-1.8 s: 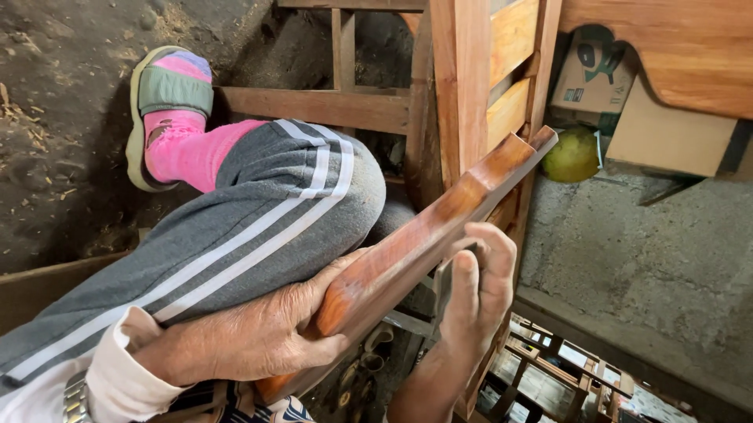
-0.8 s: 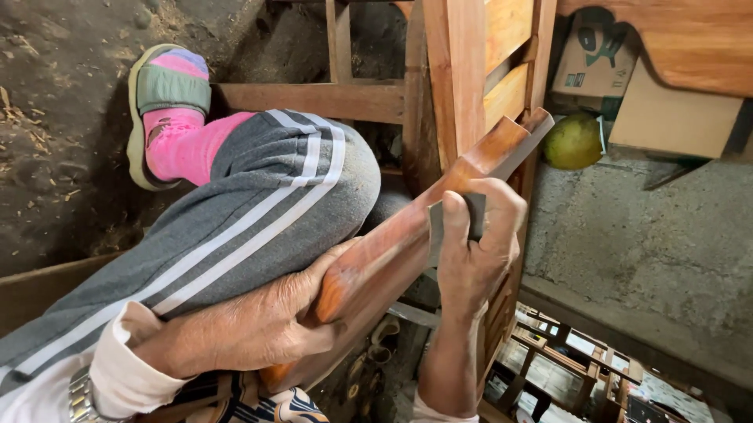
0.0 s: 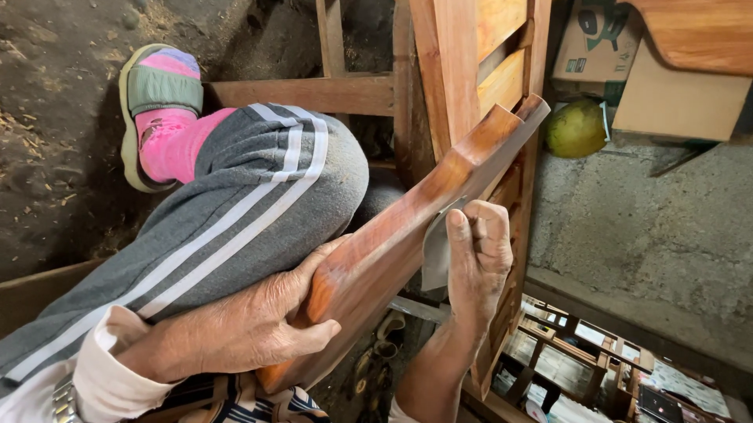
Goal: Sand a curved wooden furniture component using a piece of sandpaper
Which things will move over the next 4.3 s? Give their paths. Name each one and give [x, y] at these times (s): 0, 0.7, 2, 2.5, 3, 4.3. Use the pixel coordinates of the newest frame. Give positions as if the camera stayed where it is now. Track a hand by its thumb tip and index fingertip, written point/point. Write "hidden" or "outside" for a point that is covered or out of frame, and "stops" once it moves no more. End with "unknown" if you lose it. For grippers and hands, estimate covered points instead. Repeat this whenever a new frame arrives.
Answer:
curved reddish-brown wooden board: [388, 250] [387, 247] [390, 232] [386, 252] stops
folded gray sandpaper: [438, 244] [446, 246] [379, 261] [446, 232] [423, 232] [452, 221]
left hand: [336, 330]/[365, 240] [339, 330]/[359, 240] [323, 331]/[358, 241] [322, 337]/[359, 250] [332, 336]/[356, 256] [277, 317]/[292, 317]
right hand: [455, 217]/[457, 221] [407, 267]/[451, 230] [453, 271]/[468, 297] [411, 223]/[418, 216] [422, 255]/[400, 228] [447, 230]/[435, 216]

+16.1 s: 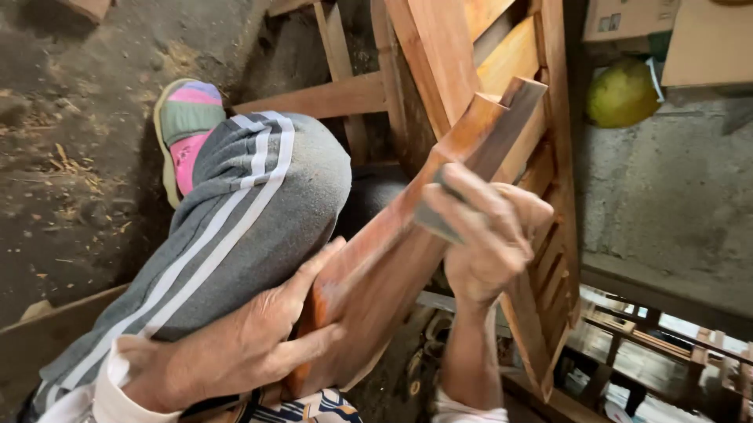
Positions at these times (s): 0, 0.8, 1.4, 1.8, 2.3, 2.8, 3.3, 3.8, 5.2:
curved reddish-brown wooden board: [391, 256] [424, 220] [416, 234] [389, 251] [389, 245] [382, 260] [373, 252] [370, 276] [412, 224]
folded gray sandpaper: [440, 211] [500, 212] [496, 212] [503, 219] [500, 216] [496, 211] [490, 210] [506, 199] [463, 164]
left hand: [341, 336]/[350, 246] [357, 295]/[387, 262] [417, 212]/[405, 156] [295, 306]/[313, 275] [336, 281]/[352, 229] [415, 215]/[416, 187] [449, 148]/[433, 154] [414, 225]/[410, 167] [408, 237]/[435, 166]
right hand: [468, 212]/[435, 194] [497, 213]/[502, 202] [494, 208]/[495, 200] [497, 213]/[502, 204] [490, 210]/[496, 198] [486, 210]/[497, 198] [481, 202]/[495, 194] [497, 176]/[515, 165] [468, 160]/[444, 153]

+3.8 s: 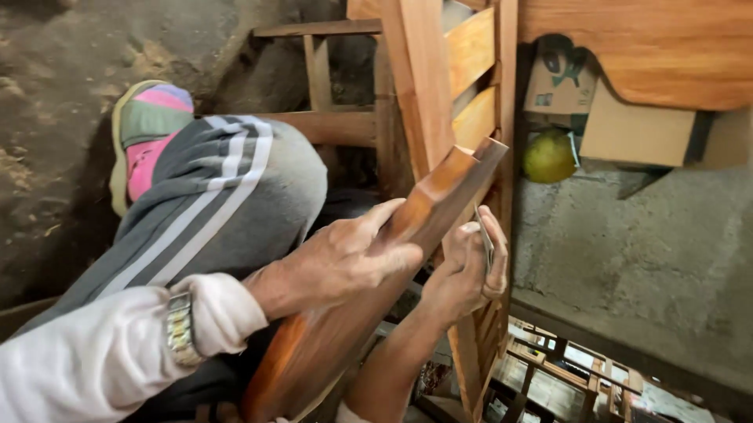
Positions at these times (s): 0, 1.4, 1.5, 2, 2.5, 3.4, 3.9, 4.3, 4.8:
curved reddish-brown wooden board: [362, 300] [411, 254] [408, 256] [415, 253] [412, 251] [407, 249] [416, 247] stops
folded gray sandpaper: [485, 240] [460, 208] [441, 219] [468, 205] [437, 213] [434, 221] [481, 217] [479, 211] [446, 217]
left hand: [411, 256]/[404, 204] [407, 266]/[432, 206] [403, 267]/[430, 209] [410, 268]/[432, 209] [414, 262]/[439, 203] [407, 263]/[432, 198] [406, 266]/[422, 205] [405, 267]/[424, 205] [398, 269]/[431, 203]
right hand: [478, 220]/[494, 213] [466, 206]/[443, 197] [463, 211]/[440, 201] [477, 199]/[450, 192] [454, 216]/[436, 197] [449, 222]/[428, 202] [468, 208]/[484, 205] [484, 216]/[477, 201] [458, 225]/[436, 203]

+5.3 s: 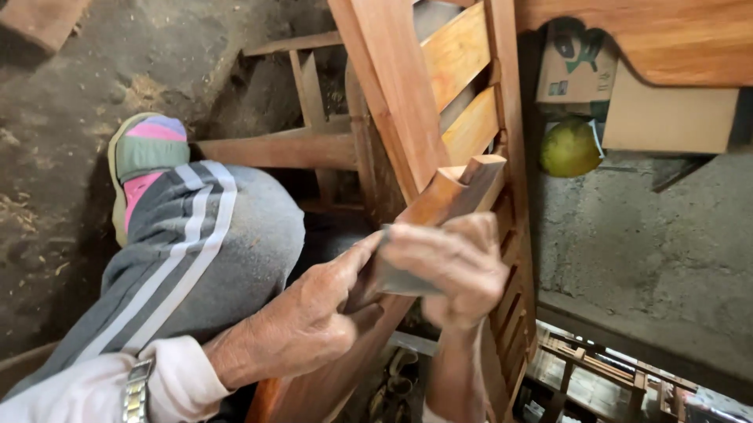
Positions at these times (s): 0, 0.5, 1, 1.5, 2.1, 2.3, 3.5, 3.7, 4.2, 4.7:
curved reddish-brown wooden board: [382, 303] [385, 288] [381, 300] [385, 303] [383, 301] [386, 301] [406, 277] [399, 276] [382, 280] [376, 289]
folded gray sandpaper: [402, 270] [475, 269] [401, 265] [423, 267] [410, 267] [408, 265] [495, 230] [457, 246] [453, 223] [414, 266]
left hand: [377, 308]/[405, 233] [374, 308]/[392, 232] [373, 312]/[402, 234] [378, 311]/[404, 233] [380, 307]/[407, 235] [382, 306]/[410, 230] [394, 300]/[403, 222] [385, 312]/[397, 248] [372, 309]/[392, 248] [365, 313]/[395, 260]
right hand: [423, 251]/[395, 239] [480, 253]/[460, 243] [430, 248]/[401, 240] [444, 232]/[416, 236] [432, 254]/[404, 242] [447, 290]/[409, 247] [472, 254]/[486, 216] [450, 254]/[453, 229] [426, 217]/[440, 200] [419, 242]/[417, 242]

